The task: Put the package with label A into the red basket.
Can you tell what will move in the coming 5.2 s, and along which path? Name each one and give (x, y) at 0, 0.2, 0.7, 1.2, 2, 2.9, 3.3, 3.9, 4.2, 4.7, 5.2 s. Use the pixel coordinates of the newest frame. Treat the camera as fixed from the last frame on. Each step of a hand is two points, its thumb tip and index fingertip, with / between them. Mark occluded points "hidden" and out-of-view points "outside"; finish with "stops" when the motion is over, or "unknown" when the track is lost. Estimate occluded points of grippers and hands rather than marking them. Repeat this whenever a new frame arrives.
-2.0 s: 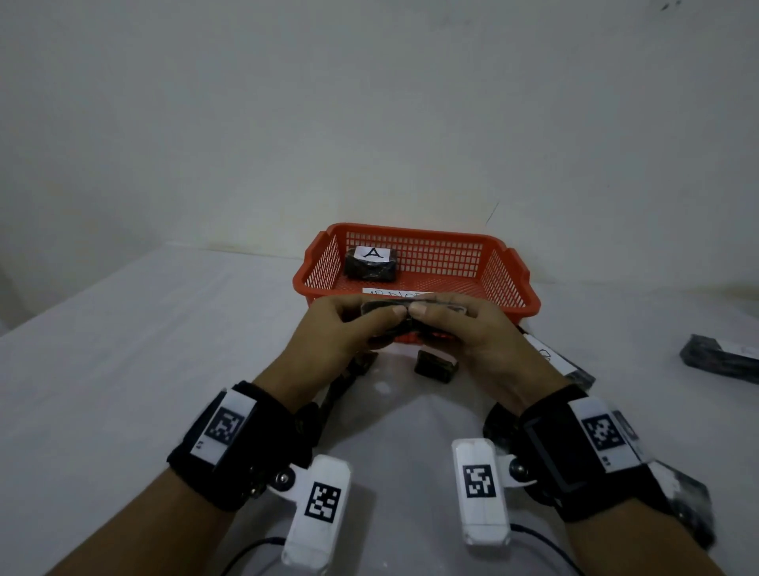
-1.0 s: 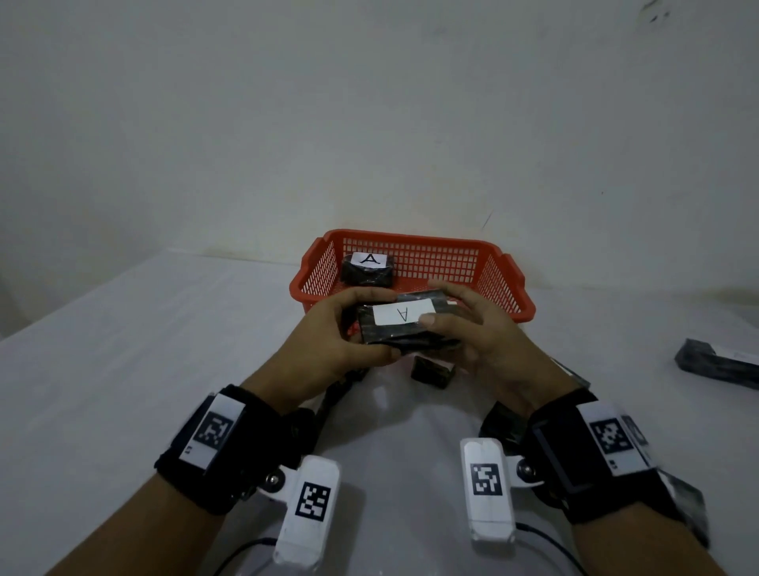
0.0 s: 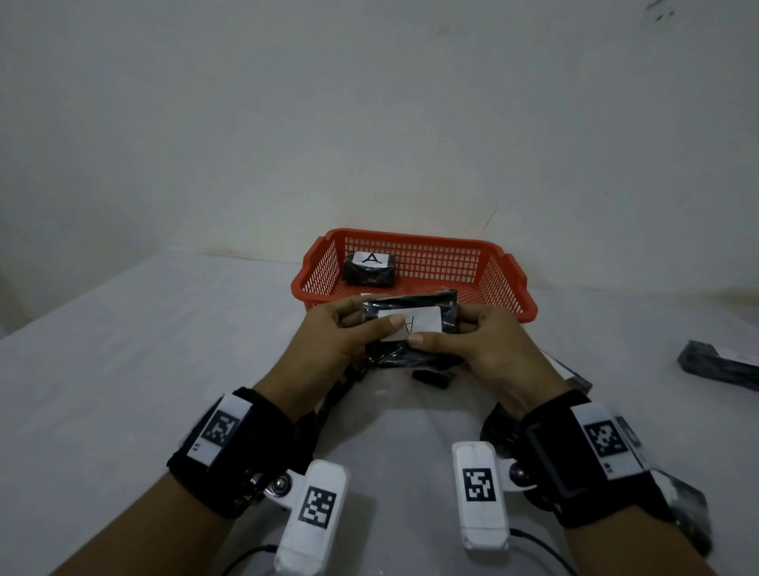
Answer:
flat black package labeled A: (410, 329) (408, 330) (406, 321) (412, 324) (404, 329) (406, 321) (413, 313) (411, 310) (412, 306) (400, 256) (359, 290)
left hand: (398, 322)/(402, 304) (396, 330)/(395, 297) (389, 335)/(377, 311) (400, 311)/(408, 295) (405, 328)/(413, 302) (389, 326)/(387, 285) (412, 314)/(409, 288) (409, 332)/(385, 272) (421, 337)/(378, 265) (325, 235)/(317, 232) (323, 247)/(322, 260)
right hand: (414, 339)/(416, 313) (417, 326)/(416, 313) (432, 298)/(419, 314) (418, 328)/(406, 309) (423, 335)/(408, 304) (429, 284)/(418, 290) (420, 309)/(414, 298) (423, 334)/(424, 284) (424, 282)/(408, 286) (415, 258)/(408, 255) (369, 284)/(372, 287)

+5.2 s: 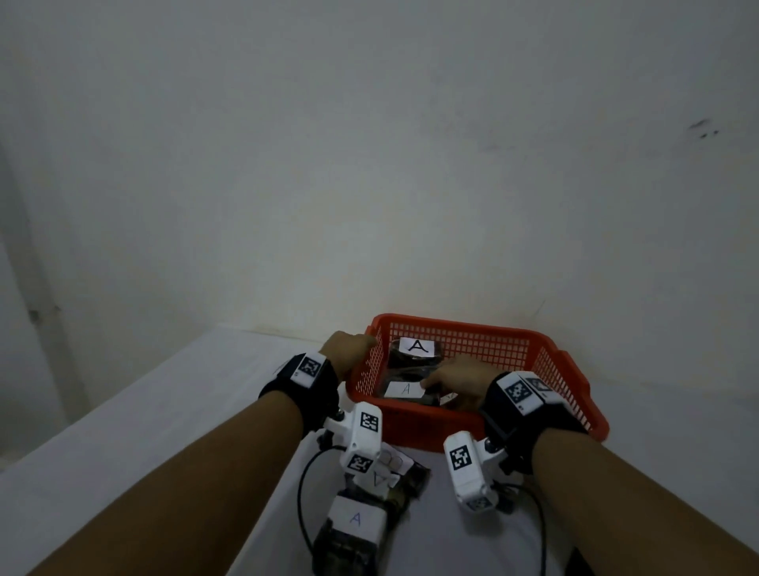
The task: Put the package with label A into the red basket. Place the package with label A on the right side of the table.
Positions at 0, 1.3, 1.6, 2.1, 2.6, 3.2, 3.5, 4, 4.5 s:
long dark package labeled A: hidden hidden hidden hidden outside outside outside (629, 472) (548, 470)
left hand: (374, 343)/(371, 354) (370, 347)/(370, 359) (377, 339)/(363, 328) (513, 439)/(505, 421) outside outside outside (585, 452)/(582, 429) (507, 457)/(508, 426)
right hand: (422, 386)/(423, 388) (427, 396)/(433, 395) (463, 360)/(464, 352) (552, 460)/(554, 413) outside/(697, 561) outside outside (610, 461)/(594, 441) (543, 457)/(529, 432)

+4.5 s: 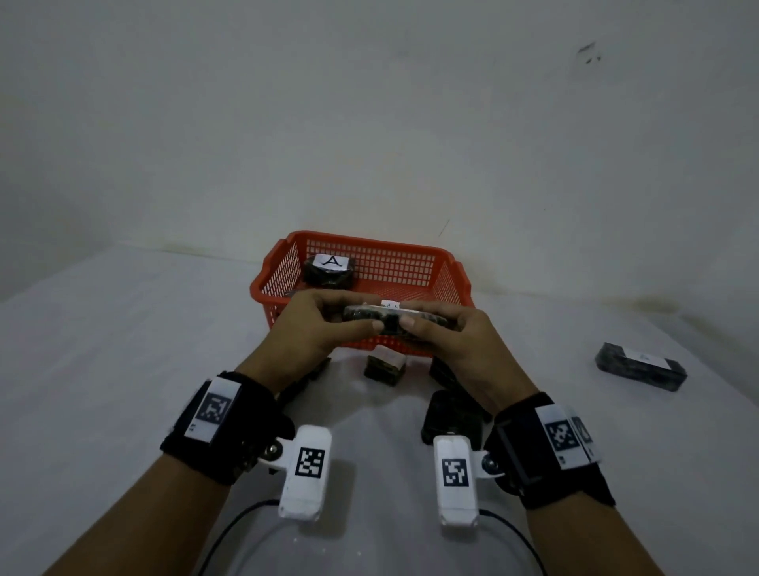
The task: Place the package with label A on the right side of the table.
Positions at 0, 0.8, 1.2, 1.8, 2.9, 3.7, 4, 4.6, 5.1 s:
long dark package labeled A: (395, 318) (405, 336) (404, 334) (409, 334) (398, 331) (401, 339) (403, 337) (400, 343) (398, 331)
left hand: (376, 322)/(381, 301) (388, 344)/(393, 310) (385, 345)/(393, 308) (398, 349)/(394, 300) (379, 333)/(383, 303) (388, 341)/(396, 321) (386, 344)/(392, 316) (378, 329)/(388, 315) (375, 328)/(381, 305)
right hand: (406, 322)/(402, 308) (431, 354)/(425, 319) (422, 349)/(421, 320) (426, 330)/(412, 323) (417, 335)/(415, 310) (411, 342)/(406, 326) (422, 350)/(418, 319) (411, 342)/(406, 323) (412, 338)/(409, 317)

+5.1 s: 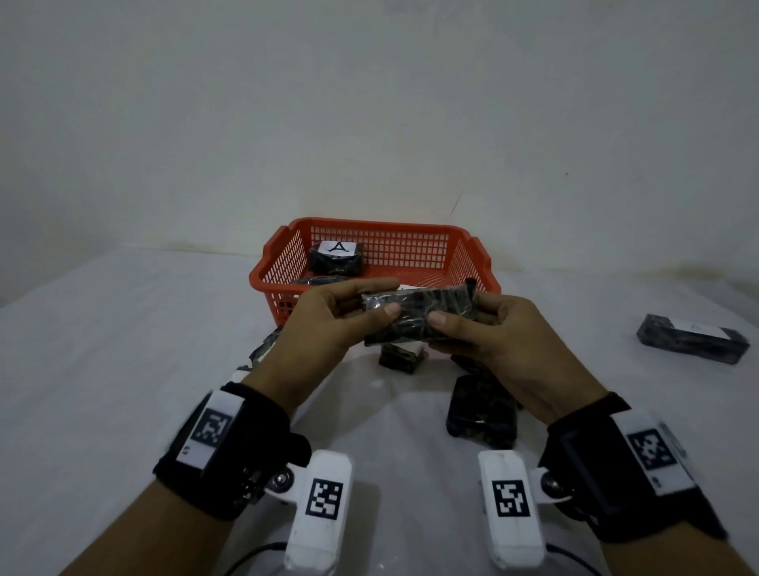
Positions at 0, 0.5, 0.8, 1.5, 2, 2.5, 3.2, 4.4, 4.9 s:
long dark package labeled A: (419, 314) (424, 309) (421, 301) (419, 324) (431, 333) (414, 320) (425, 323) (408, 297) (546, 298)
left hand: (392, 310)/(397, 285) (392, 327)/(403, 289) (399, 330)/(402, 295) (413, 321)/(423, 298) (420, 377)/(415, 287) (401, 315)/(404, 270) (416, 301)/(436, 310) (367, 269)/(408, 290) (510, 273)/(516, 280)
right hand: (435, 319)/(430, 298) (473, 275)/(439, 285) (448, 292)/(423, 280) (429, 328)/(414, 306) (437, 302)/(417, 306) (435, 296)/(410, 294) (428, 310)/(408, 316) (439, 320)/(434, 301) (588, 301)/(570, 301)

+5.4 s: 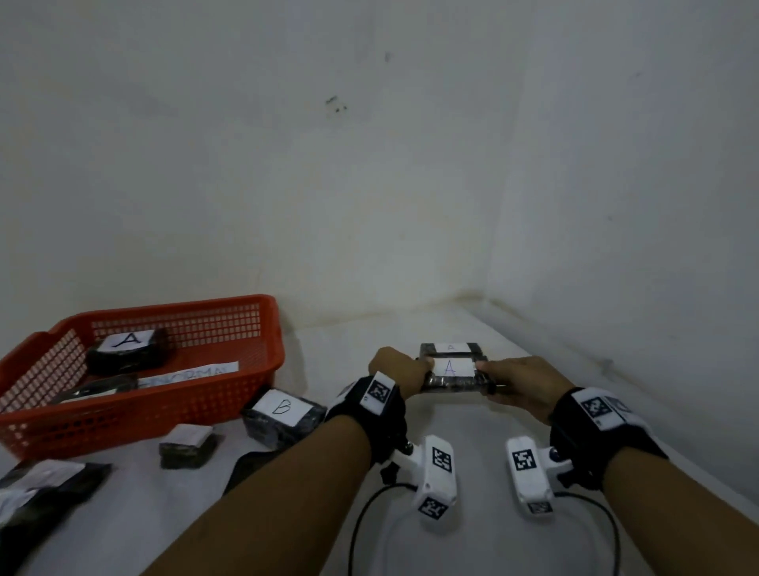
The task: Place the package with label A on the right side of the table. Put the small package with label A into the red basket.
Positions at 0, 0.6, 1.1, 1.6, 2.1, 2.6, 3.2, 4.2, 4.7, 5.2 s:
small dark package labeled A: (187, 445) (187, 445) (187, 445) (187, 445) (187, 445) (197, 447) (150, 418) (150, 423) (155, 426) (144, 425)
left hand: (442, 358)/(424, 381) (443, 360)/(425, 372) (435, 365)/(424, 370) (328, 334)/(325, 339) (175, 421)/(187, 395) (184, 463)/(186, 444) (129, 419)/(149, 404) (128, 434)/(139, 399) (127, 427)/(135, 397) (119, 425)/(121, 395)
right hand: (477, 370)/(480, 378) (472, 367)/(496, 378) (486, 358)/(498, 368) (397, 306)/(405, 298) (173, 442)/(186, 415) (192, 475)/(206, 438) (147, 414)/(158, 396) (151, 432)/(156, 397) (167, 415)/(166, 400) (149, 428)/(154, 404)

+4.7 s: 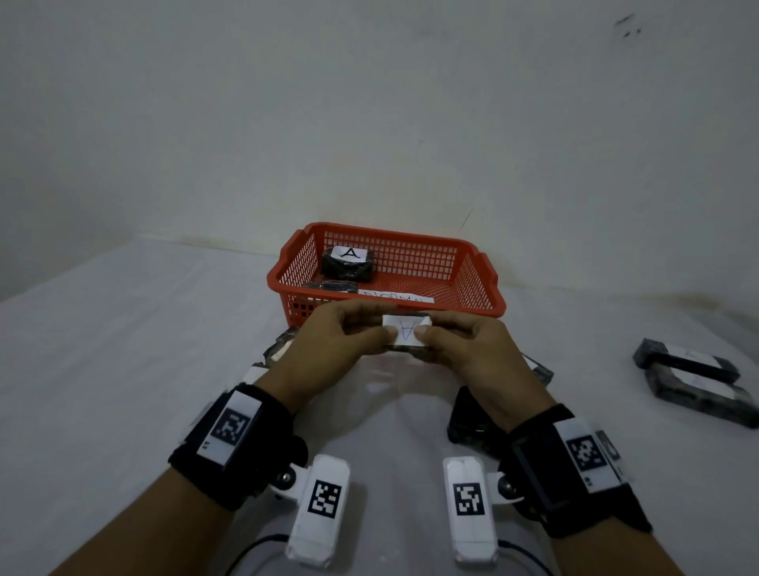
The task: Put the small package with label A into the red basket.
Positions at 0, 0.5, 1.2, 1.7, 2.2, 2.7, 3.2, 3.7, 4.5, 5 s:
small dark package labeled A: (406, 333) (400, 329) (394, 322) (393, 319) (395, 322) (396, 319) (399, 312) (398, 319) (395, 320) (391, 326)
left hand: (394, 326)/(404, 303) (390, 322)/(398, 297) (380, 315)/(390, 294) (379, 315)/(385, 289) (378, 313)/(388, 296) (383, 325)/(387, 298) (386, 325)/(388, 290) (386, 319)/(393, 294) (383, 321)/(387, 287) (386, 317)/(396, 304)
right hand: (420, 327)/(415, 313) (407, 333)/(406, 313) (402, 322)/(401, 308) (405, 323)/(404, 302) (408, 320)/(405, 305) (408, 322)/(411, 298) (406, 313)/(401, 299) (407, 320)/(406, 303) (406, 316)/(408, 296) (402, 322)/(400, 312)

